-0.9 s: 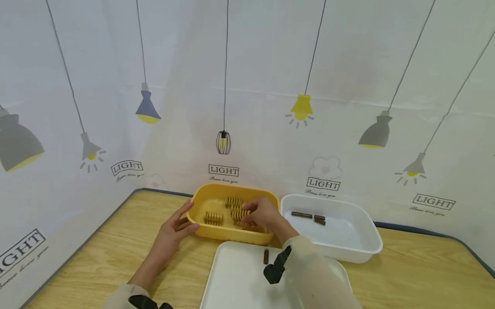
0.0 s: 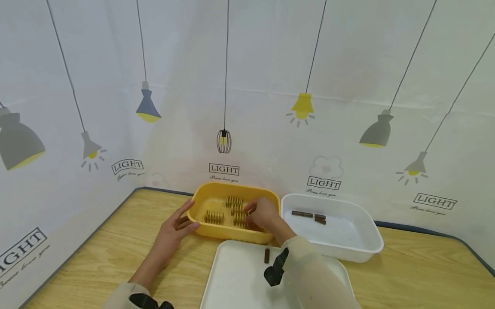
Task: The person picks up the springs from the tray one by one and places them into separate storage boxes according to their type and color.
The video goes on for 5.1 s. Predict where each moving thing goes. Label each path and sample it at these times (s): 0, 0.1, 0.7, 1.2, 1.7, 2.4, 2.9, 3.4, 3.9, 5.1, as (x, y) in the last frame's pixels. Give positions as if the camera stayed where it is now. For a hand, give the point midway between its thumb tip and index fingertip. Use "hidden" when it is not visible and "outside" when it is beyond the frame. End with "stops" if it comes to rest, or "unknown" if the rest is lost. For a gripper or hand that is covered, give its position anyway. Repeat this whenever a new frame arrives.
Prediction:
small brown spring: (267, 255) (267, 255) (267, 255) (267, 255) (267, 255) (267, 255) (267, 256) (267, 259) (267, 263) (268, 267)
right hand: (245, 213) (245, 213) (253, 200) (260, 208) (267, 229) (268, 250) (268, 251) (267, 255) (266, 258) (267, 262)

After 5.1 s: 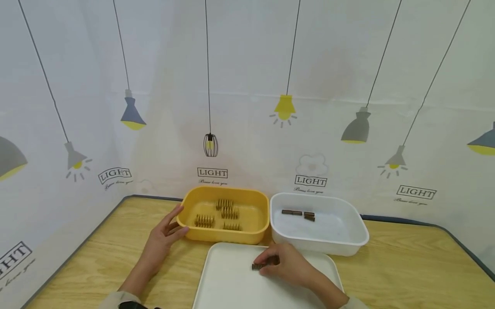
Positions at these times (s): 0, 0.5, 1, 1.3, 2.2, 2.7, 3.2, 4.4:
small brown spring: (259, 266) (263, 259) (265, 254) (271, 245) (287, 223) (288, 222) (292, 219) hidden
right hand: (257, 262) (261, 255) (264, 249) (270, 242) (284, 222) (286, 218) (289, 218) unknown

